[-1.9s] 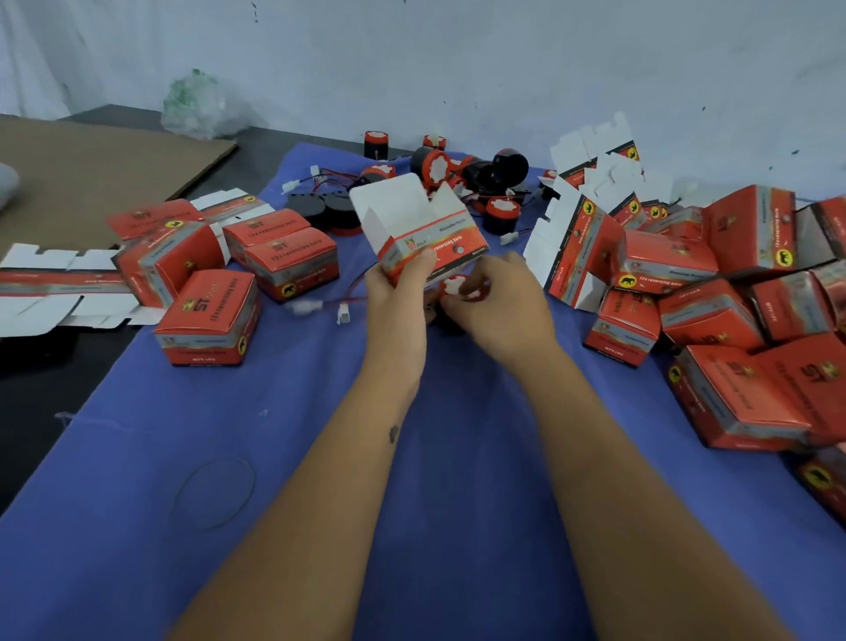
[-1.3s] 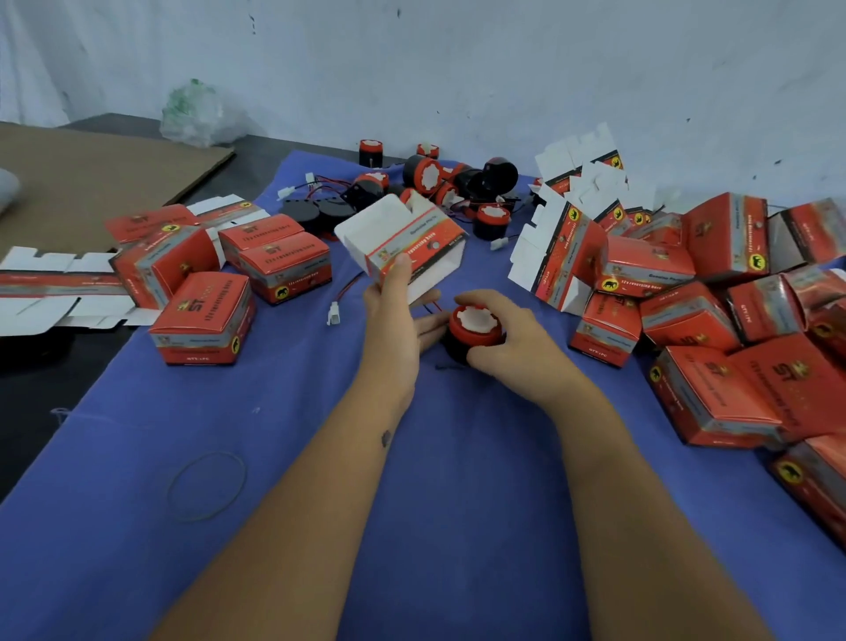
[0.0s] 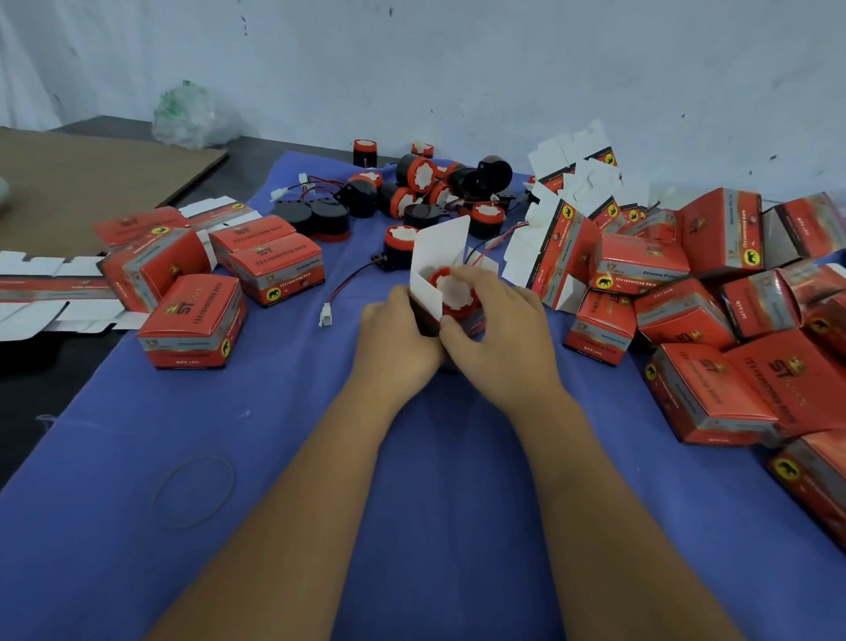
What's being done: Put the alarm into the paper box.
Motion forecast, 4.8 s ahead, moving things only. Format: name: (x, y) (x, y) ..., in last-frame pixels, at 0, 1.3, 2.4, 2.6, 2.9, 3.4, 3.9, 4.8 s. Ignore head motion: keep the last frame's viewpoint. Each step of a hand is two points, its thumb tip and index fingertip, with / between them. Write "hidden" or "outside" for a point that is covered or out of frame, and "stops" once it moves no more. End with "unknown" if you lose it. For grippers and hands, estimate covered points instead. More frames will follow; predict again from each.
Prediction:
red paper box: (436, 284) (447, 317) (448, 318) (448, 318) (446, 320) (435, 319) (435, 328) (433, 330)
black and red round alarm with wire: (456, 293) (427, 308) (426, 306) (426, 306) (427, 305) (422, 307) hidden hidden
left hand: (441, 338)/(425, 308) (439, 307)/(436, 268) (442, 306)/(417, 268) (441, 306)/(418, 269) (441, 305)/(423, 274) (399, 276)/(430, 268) (403, 305)/(422, 291) (422, 328)/(438, 290)
right hand: (446, 314)/(449, 270) (526, 262)/(504, 243) (471, 291)/(478, 259) (474, 291)/(480, 272) (482, 299)/(476, 277) (470, 295)/(458, 283) (468, 304)/(454, 294) (438, 328)/(437, 294)

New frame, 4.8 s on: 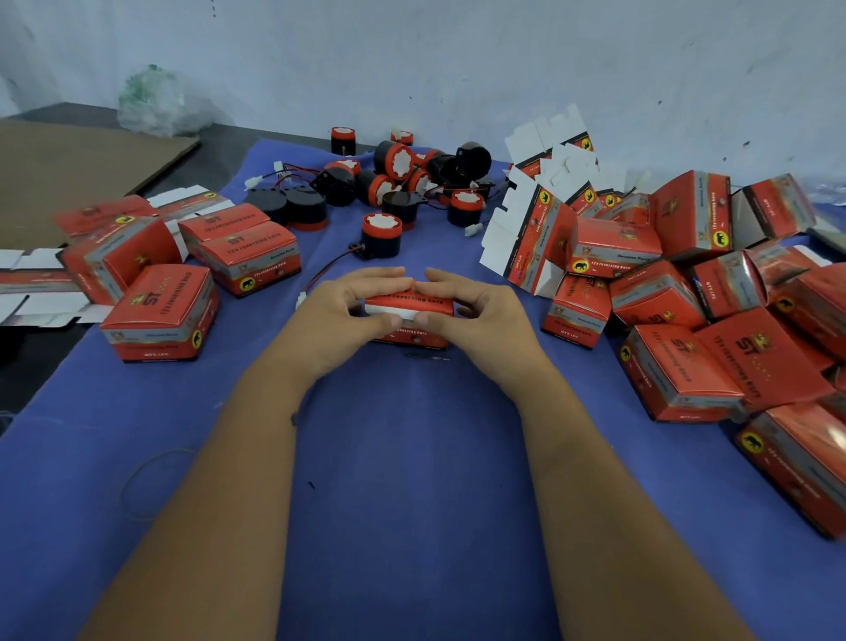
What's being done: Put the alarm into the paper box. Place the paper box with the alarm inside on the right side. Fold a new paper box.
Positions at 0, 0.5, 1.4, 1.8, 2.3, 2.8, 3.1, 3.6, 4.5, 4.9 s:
red paper box: (410, 317) (412, 303) (411, 297) (411, 289) (248, 204) (172, 209) (169, 222) stops
red paper box: (529, 238) (529, 238) (529, 238) (529, 238) (529, 238) (529, 238) (529, 238) (378, 200) (434, 259) (397, 286)
left hand: (400, 316)/(415, 276) (396, 297)/(412, 271) (397, 317)/(413, 297) (420, 308)/(397, 261) (266, 214)/(196, 180) (213, 228)/(189, 180) (321, 255)/(343, 232) (368, 232)/(400, 229) (387, 281)/(426, 253) (373, 254)/(346, 212)
right hand: (414, 315)/(414, 281) (433, 291)/(432, 273) (418, 313)/(430, 299) (436, 301)/(435, 272) (389, 312)/(392, 272) (395, 322)/(386, 308) (453, 294)/(466, 253) (402, 280)/(392, 255) (453, 280)/(501, 231) (420, 305)/(415, 306)

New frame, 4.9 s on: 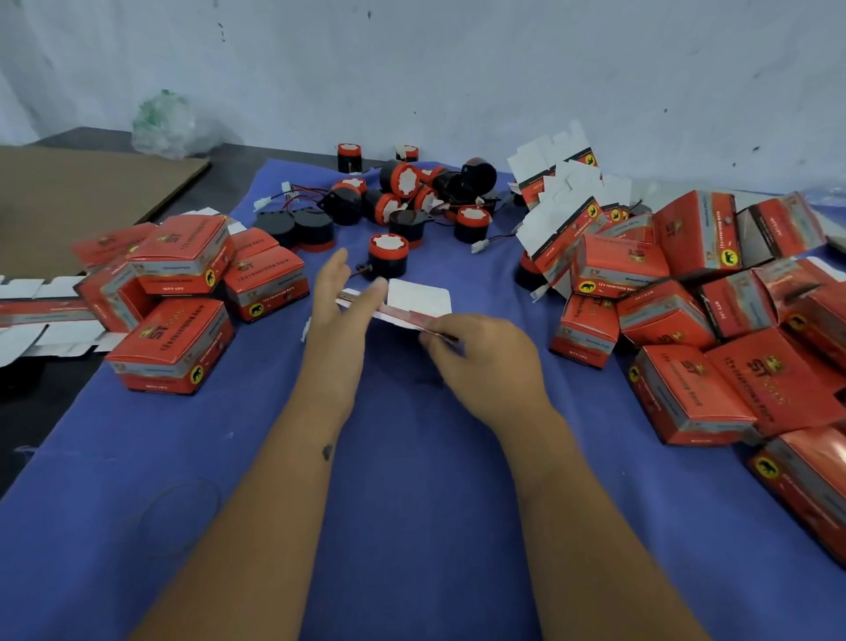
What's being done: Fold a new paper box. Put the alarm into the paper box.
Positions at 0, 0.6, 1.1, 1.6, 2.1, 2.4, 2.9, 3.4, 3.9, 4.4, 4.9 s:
red paper box: (403, 309) (447, 302) (446, 301) (409, 313) (425, 312) (423, 313) (424, 324) (419, 313) (352, 270) (339, 264) (372, 283)
black and red round alarm with wire: (387, 254) (387, 254) (387, 254) (387, 254) (387, 254) (387, 254) (387, 254) (387, 254) (387, 254) (411, 278) (442, 333)
left hand: (379, 280)/(352, 240) (446, 359)/(437, 251) (435, 300)/(425, 243) (381, 270)/(380, 257) (396, 296)/(408, 252) (393, 292)/(391, 244) (406, 309)/(407, 282) (410, 291)/(401, 251) (327, 263)/(338, 259) (331, 263)/(327, 260) (399, 314)/(353, 279)
right hand: (426, 329)/(421, 329) (495, 275)/(475, 265) (500, 284)/(481, 269) (422, 293)/(422, 280) (429, 300)/(427, 274) (439, 306)/(422, 270) (440, 310)/(439, 284) (433, 297)/(418, 294) (424, 244)/(416, 221) (404, 294)/(408, 262) (437, 362)/(423, 304)

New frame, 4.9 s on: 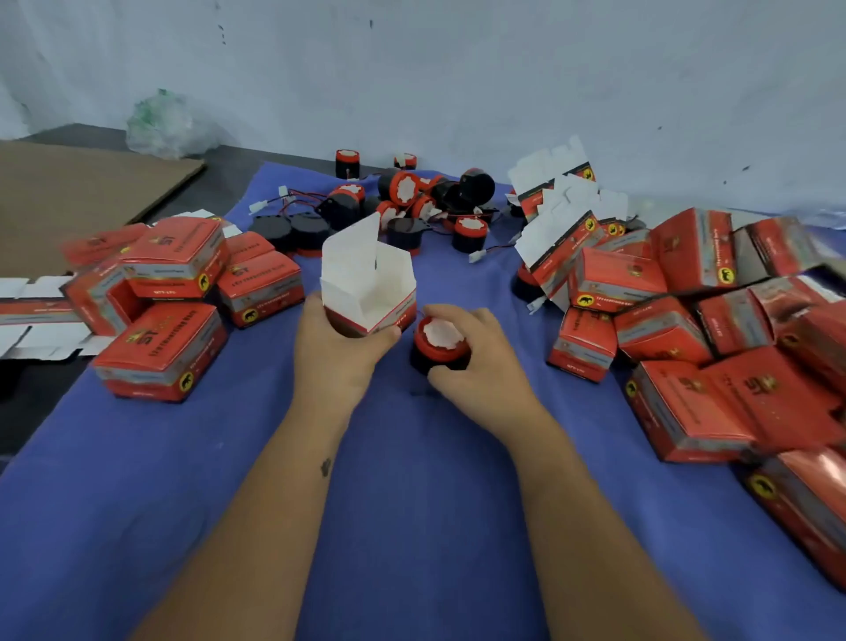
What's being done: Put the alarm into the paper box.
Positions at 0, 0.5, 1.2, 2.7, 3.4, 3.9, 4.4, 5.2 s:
red paper box: (370, 291) (400, 308) (395, 302) (407, 320) (421, 335) (420, 338) (412, 338) (412, 339)
black and red round alarm with wire: (440, 344) (422, 306) (387, 320) (398, 332) (403, 330) (404, 330) (399, 330) hidden
left hand: (397, 323)/(350, 286) (423, 351)/(402, 307) (403, 347)/(394, 301) (425, 335)/(397, 300) (411, 323)/(401, 280) (412, 323)/(404, 286) (380, 292)/(406, 283) (394, 346)/(402, 308)
right hand: (433, 372)/(421, 313) (401, 325)/(422, 264) (413, 320)/(405, 307) (420, 313)/(402, 304) (447, 312)/(455, 275) (456, 329)/(451, 303) (431, 319)/(421, 328) (424, 351)/(425, 313)

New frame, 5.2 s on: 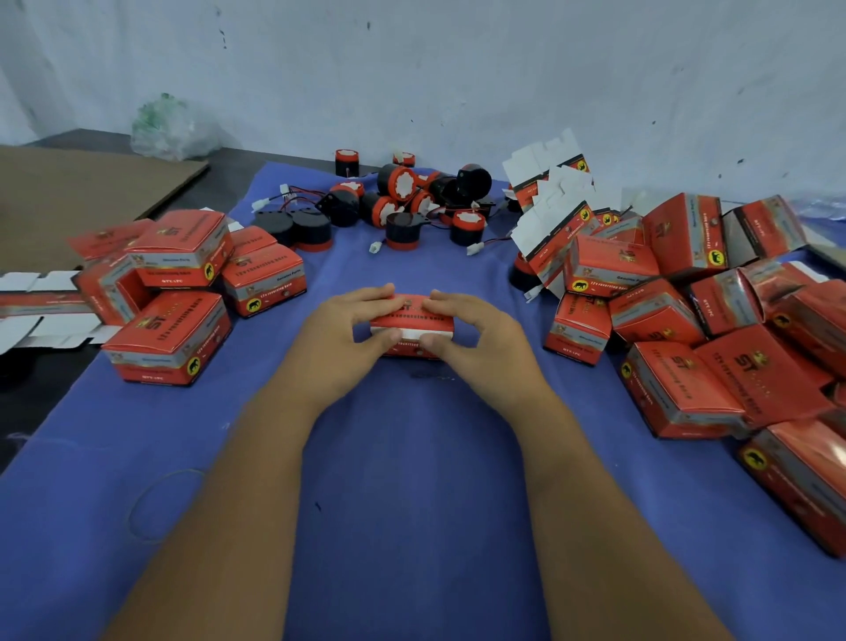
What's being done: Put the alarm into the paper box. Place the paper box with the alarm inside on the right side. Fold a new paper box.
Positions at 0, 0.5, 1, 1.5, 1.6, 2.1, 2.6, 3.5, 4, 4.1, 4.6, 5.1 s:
red paper box: (411, 325) (415, 326) (410, 323) (410, 311) (412, 308) (312, 258) (308, 271) stops
red paper box: (554, 238) (554, 238) (554, 238) (554, 238) (554, 238) (554, 238) (552, 223) (412, 265) (416, 214) (389, 226) (379, 260) (446, 263)
left hand: (394, 332)/(401, 296) (397, 309)/(411, 289) (402, 333)/(409, 290) (392, 319)/(399, 303) (390, 316)/(401, 300) (338, 280)/(356, 261) (359, 289)/(339, 252) (380, 288)/(344, 235) (352, 260)/(312, 216) (355, 256)/(285, 196) (354, 229)/(342, 229) (454, 301)/(458, 251)
right hand: (423, 336)/(423, 299) (429, 310)/(422, 295) (430, 317)/(429, 322) (429, 314)/(429, 332) (430, 310)/(427, 328) (385, 238)/(362, 230) (483, 257)/(528, 227) (447, 291)/(432, 290) (481, 265)/(465, 262) (464, 268)/(449, 264) (451, 278)/(439, 264) (503, 267)/(496, 257)

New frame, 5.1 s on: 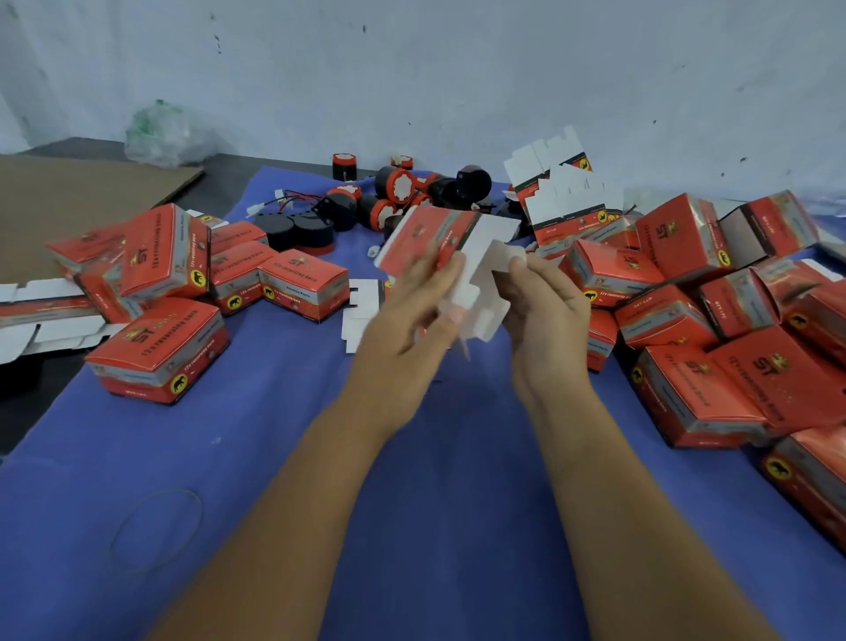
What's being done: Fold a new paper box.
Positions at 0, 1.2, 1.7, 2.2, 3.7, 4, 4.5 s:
red paper box: (447, 264) (431, 286) (406, 278) (426, 306) (428, 314) (431, 311) (396, 266)
left hand: (455, 304)/(459, 252) (402, 286)/(410, 258) (390, 252)/(374, 238) (397, 281)/(419, 256) (410, 303)/(417, 266) (409, 300)/(415, 264) (411, 285)/(391, 276)
right hand: (506, 268)/(498, 258) (432, 297)/(469, 244) (416, 280)/(418, 242) (431, 288)/(437, 263) (445, 311)/(435, 272) (446, 298)/(439, 270) (453, 268)/(433, 273)

